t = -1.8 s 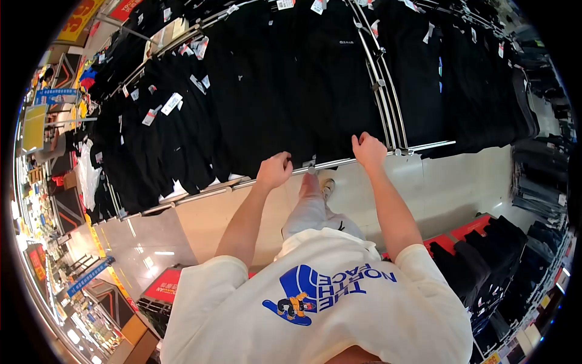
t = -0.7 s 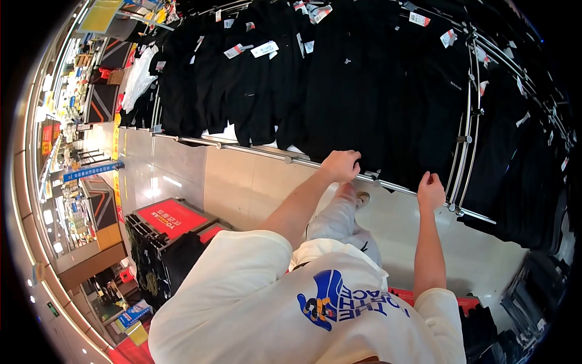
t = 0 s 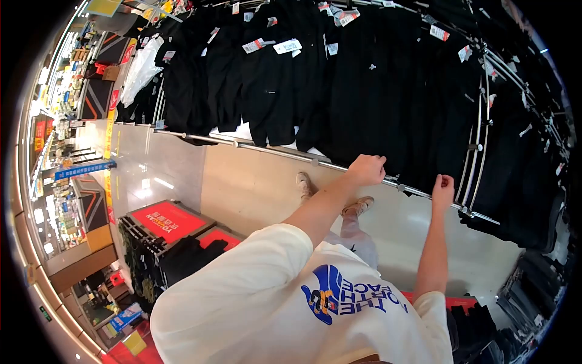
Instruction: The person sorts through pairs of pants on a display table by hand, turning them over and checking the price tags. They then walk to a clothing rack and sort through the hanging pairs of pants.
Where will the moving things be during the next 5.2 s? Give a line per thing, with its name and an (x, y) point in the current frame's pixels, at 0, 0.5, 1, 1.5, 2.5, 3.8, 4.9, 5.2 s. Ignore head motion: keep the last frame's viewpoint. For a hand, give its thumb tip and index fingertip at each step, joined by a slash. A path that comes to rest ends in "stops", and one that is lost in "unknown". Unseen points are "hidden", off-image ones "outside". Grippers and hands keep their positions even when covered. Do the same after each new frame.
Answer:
black pants with white tags: (276, 84) (276, 84) (276, 84) (274, 79) (262, 72) (249, 78) (286, 71) (286, 71)
left hand: (381, 170)/(380, 163) (321, 179)/(328, 169) (257, 137)/(256, 133) (260, 140)/(255, 125) (249, 95)/(252, 102) (222, 48)/(230, 42) (260, 67)/(265, 53) (265, 45)/(266, 28)
right hand: (440, 174)/(442, 176) (364, 176)/(377, 172) (284, 120)/(292, 116) (270, 103)/(300, 101) (258, 96)/(265, 98) (245, 118)/(251, 121) (269, 121)/(277, 115) (275, 144)/(281, 139)

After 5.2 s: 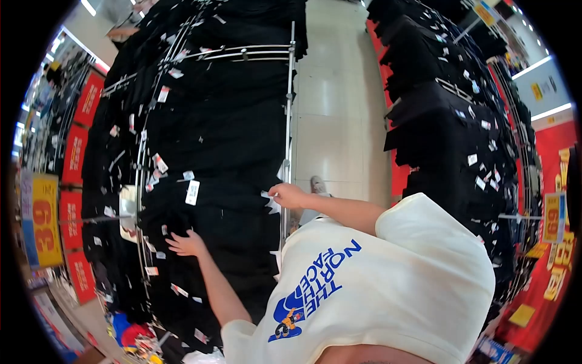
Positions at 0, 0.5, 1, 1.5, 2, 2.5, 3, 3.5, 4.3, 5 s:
left hand: (188, 231)/(171, 231) (302, 187)/(290, 174) (304, 193)/(291, 181) (311, 185)/(298, 170) (351, 98)/(348, 97) (351, 100)/(348, 100) (333, 94)/(328, 97) (395, 51)/(394, 51) (423, 32)/(426, 30) (425, 33)/(423, 33)
right hand: (275, 198)/(270, 196) (304, 180)/(297, 178) (367, 146)/(364, 144) (397, 147)/(395, 146) (414, 122)/(413, 121) (417, 104)/(417, 104) (422, 68)/(421, 67) (425, 51)/(424, 50) (423, 39)/(426, 44) (429, 46)/(433, 50)

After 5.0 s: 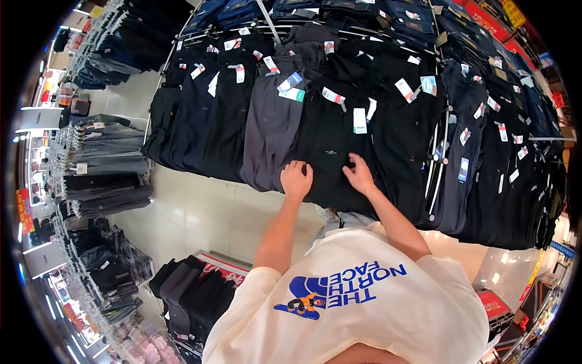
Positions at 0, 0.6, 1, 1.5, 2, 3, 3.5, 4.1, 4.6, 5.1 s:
black pants with small white logo: (332, 150) (333, 152) (336, 168) (339, 168) (347, 175) (350, 130) (394, 128) stops
black pants with light blue tag: (402, 146) (402, 146) (402, 146) (402, 146) (402, 146) (402, 146) (402, 146) (398, 142) (378, 171) (367, 187)
left hand: (308, 165)/(305, 165) (306, 164)/(304, 164) (306, 165)/(305, 165) (315, 164)/(305, 142) (318, 167)/(311, 155) (327, 189)/(316, 173) (328, 185)/(316, 171) (340, 174)/(328, 158) (365, 168)/(356, 145) (370, 151)/(380, 156)
right hand: (344, 168)/(349, 156) (334, 99)/(339, 87) (325, 152)/(324, 141) (342, 167)/(340, 155) (348, 166)/(346, 152) (352, 70)/(359, 58) (400, 127)/(410, 116) (418, 99)/(423, 98) (419, 153)/(407, 138) (402, 184)/(381, 172)

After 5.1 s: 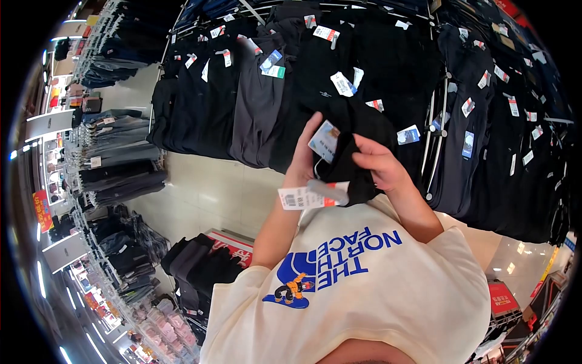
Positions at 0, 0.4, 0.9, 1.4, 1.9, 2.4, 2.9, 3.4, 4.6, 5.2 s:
black pants with light blue tag: (344, 159) (330, 170) (342, 157) (339, 151) (326, 152) (329, 146) (330, 145) (351, 116) (383, 84) (383, 84)
black pants with green-and-white tag: (398, 118) (398, 118) (398, 118) (398, 118) (398, 118) (412, 142) (397, 145) (442, 182) (395, 156) (367, 145)
left hand: (314, 117)/(337, 123) (295, 143)/(312, 145) (309, 131)/(328, 137) (318, 145)/(315, 133) (293, 139)/(302, 133) (288, 123)/(298, 114) (296, 124)/(306, 112) (344, 65)/(357, 64) (360, 115)/(395, 118) (354, 132)/(369, 106)
right hand: (356, 153)/(334, 140) (355, 145)/(348, 132) (372, 139)/(370, 131) (386, 112)/(393, 99) (392, 106)/(419, 89) (420, 116)/(427, 112) (404, 135)/(423, 127) (453, 198)/(465, 194) (430, 179)/(444, 154) (408, 138)/(410, 135)

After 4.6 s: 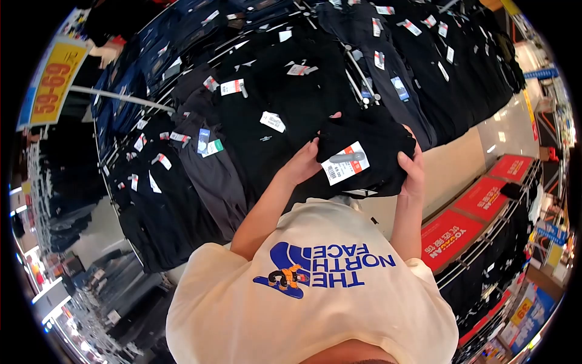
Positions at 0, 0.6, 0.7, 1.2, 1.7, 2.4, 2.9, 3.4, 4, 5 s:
black pants with green-and-white tag: (366, 159) (333, 161) (332, 159) (311, 111) (325, 118) (325, 118) (325, 118) (325, 118) (325, 118) hidden
left hand: (316, 146)/(339, 124) (319, 160)/(314, 129) (315, 152)/(308, 123) (270, 62)/(250, 64) (299, 170)/(287, 158) (293, 195)/(284, 181) (293, 206)/(278, 196) (293, 242)/(281, 238) (297, 278)/(297, 275) (291, 299)/(289, 296)
right hand: (400, 153)/(395, 124) (360, 131)/(359, 127) (356, 126)/(354, 121) (313, 56)/(328, 37) (326, 132)/(329, 113) (320, 171)/(321, 159) (322, 173)/(321, 162) (322, 172)/(321, 164) (313, 184)/(313, 173) (209, 263)/(202, 261)

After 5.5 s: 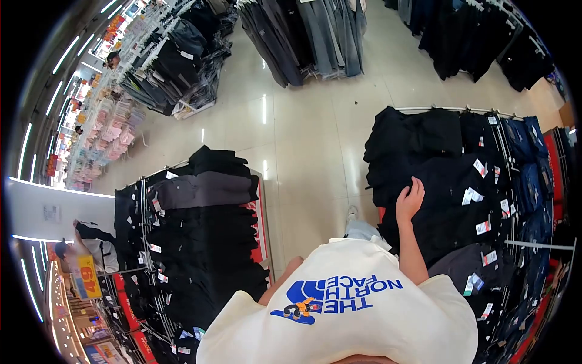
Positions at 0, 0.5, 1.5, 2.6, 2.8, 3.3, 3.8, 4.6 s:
left hand: (303, 263)/(303, 259) (298, 220)/(296, 217) (282, 150)/(282, 148) (261, 126)/(261, 130) (256, 114)/(257, 119) (240, 117)/(242, 120) (221, 74)/(222, 76) (217, 51)/(219, 53)
right hand: (409, 187)/(414, 177) (400, 171)/(408, 161) (398, 165)/(407, 159) (307, 63)/(305, 64) (296, 60)/(294, 62) (300, 67)/(302, 69) (244, 20)/(245, 18) (241, 6)/(243, 1)

